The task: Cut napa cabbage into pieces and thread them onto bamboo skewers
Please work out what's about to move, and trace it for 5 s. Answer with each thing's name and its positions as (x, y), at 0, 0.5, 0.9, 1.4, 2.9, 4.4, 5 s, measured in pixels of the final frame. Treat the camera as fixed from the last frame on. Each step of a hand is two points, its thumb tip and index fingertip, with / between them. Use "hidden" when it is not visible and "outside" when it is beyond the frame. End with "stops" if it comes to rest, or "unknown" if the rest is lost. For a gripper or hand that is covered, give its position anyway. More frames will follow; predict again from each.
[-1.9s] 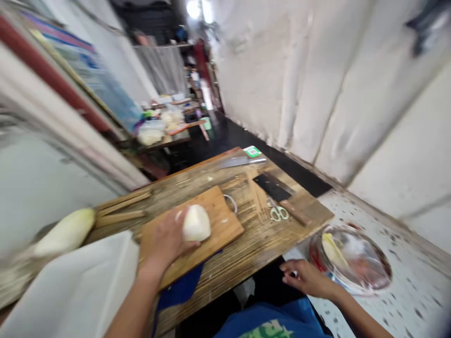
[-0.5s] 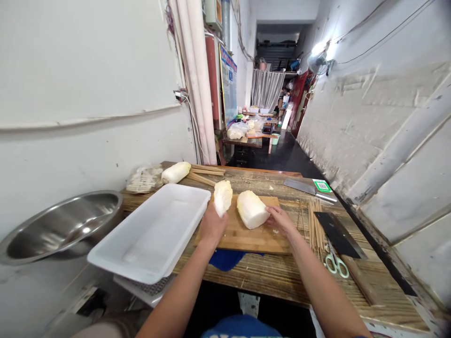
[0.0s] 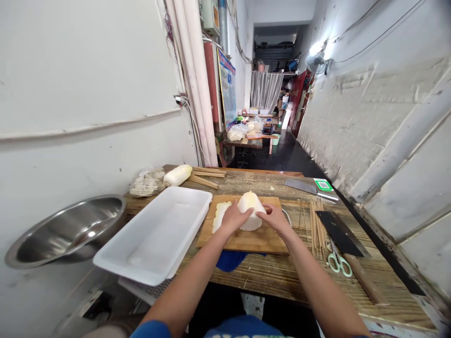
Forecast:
napa cabbage head: (250, 209) (252, 216) (266, 224) (266, 224) (286, 222) (297, 224) (294, 221)
napa cabbage leaf: hidden (246, 199) (250, 189) (225, 212) stops
napa cabbage leaf: hidden (274, 205) (286, 198) (239, 196) (263, 208) stops
left hand: (251, 209)/(240, 204) (241, 205)/(243, 205) (237, 189)/(240, 195) (233, 229)/(225, 219) (267, 219)/(256, 210) (254, 220)/(248, 201) (249, 214)/(246, 198)
right hand: (257, 214)/(259, 207) (282, 200)/(278, 206) (299, 189)/(298, 191) (237, 206)/(243, 197) (266, 239)/(271, 214) (256, 223)/(260, 205) unknown

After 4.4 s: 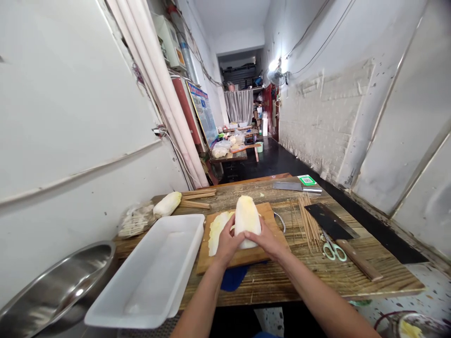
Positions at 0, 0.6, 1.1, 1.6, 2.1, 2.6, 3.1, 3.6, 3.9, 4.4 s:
napa cabbage head: (247, 222) (255, 220) (261, 219) (254, 230) (277, 224) (250, 225) (230, 235) (201, 248) (217, 235) (258, 225)
napa cabbage leaf: hidden (238, 215) (231, 223) (231, 223) hidden hidden hidden hidden hidden hidden
napa cabbage leaf: hidden hidden hidden hidden (229, 213) (228, 226) stops
napa cabbage leaf: hidden hidden hidden hidden hidden hidden (252, 213) (258, 205) (259, 220) hidden
left hand: (244, 230)/(237, 213) (240, 224)/(235, 210) (258, 227)/(253, 218) (257, 240)/(249, 222) (232, 213)/(235, 215) (255, 229)/(245, 217) (228, 226)/(236, 225) (202, 238)/(224, 230) (209, 233)/(222, 223) (258, 249)/(245, 222)

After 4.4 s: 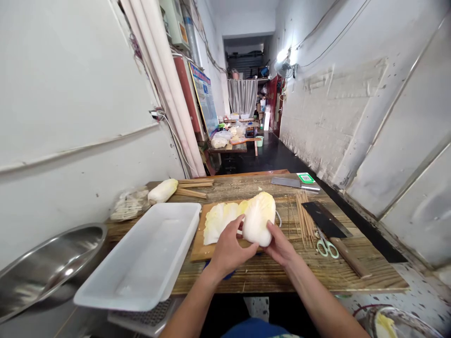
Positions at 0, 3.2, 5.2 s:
napa cabbage head: (259, 219) (285, 195) (285, 195)
napa cabbage leaf: hidden (250, 207) (246, 198)
napa cabbage leaf: (227, 217) (225, 210) (239, 193)
napa cabbage leaf: hidden (259, 206) (269, 190)
napa cabbage leaf: hidden (243, 206) (249, 192)
left hand: (256, 242)/(244, 214) (251, 230)/(236, 210) (233, 199)/(239, 197)
right hand: (266, 221)/(255, 215) (252, 207)/(256, 204) (340, 244)/(343, 234)

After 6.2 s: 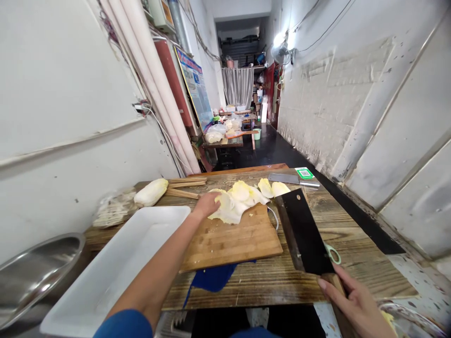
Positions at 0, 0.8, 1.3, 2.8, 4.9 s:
black cleaver with wooden handle: (324, 229) (284, 251) (240, 227) (206, 233) hidden
napa cabbage leaf: (217, 194) (218, 185) (216, 241) (209, 244) (255, 227)
left hand: (219, 201)/(223, 194) (216, 189)/(218, 189) (236, 258)/(242, 246) (228, 257)/(233, 249) (272, 234)/(274, 230)

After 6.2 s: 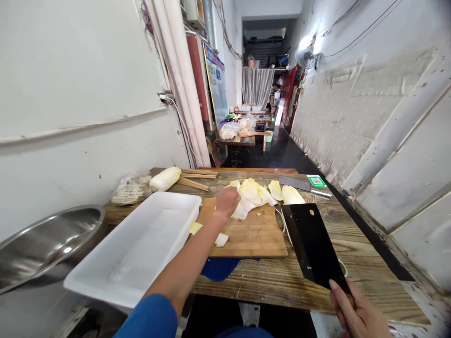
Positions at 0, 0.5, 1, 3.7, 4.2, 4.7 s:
black cleaver with wooden handle: (315, 247) (280, 228) (256, 228) hidden hidden hidden
napa cabbage leaf: (240, 212) (240, 212) (240, 212) (240, 212) (231, 207) (231, 218)
napa cabbage leaf: (236, 190) (250, 230) (250, 232) (210, 234) stops
left hand: (235, 194)/(235, 195) (268, 246)/(268, 243) (257, 248)/(260, 244) (270, 222)/(270, 223) (233, 216)/(240, 207) (234, 208)/(236, 210)
right hand: (329, 285)/(329, 289) (305, 254)/(309, 262) (282, 240)/(285, 244) unknown

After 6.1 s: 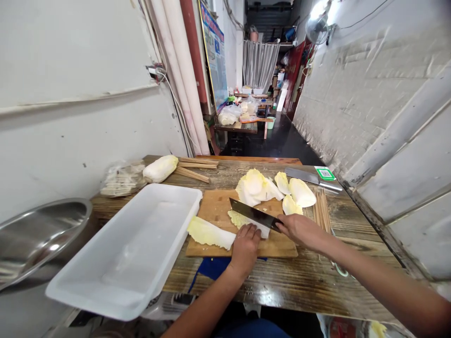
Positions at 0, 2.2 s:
napa cabbage leaf: (248, 223) (208, 232)
left hand: (256, 237)/(260, 231) (292, 216)/(296, 214)

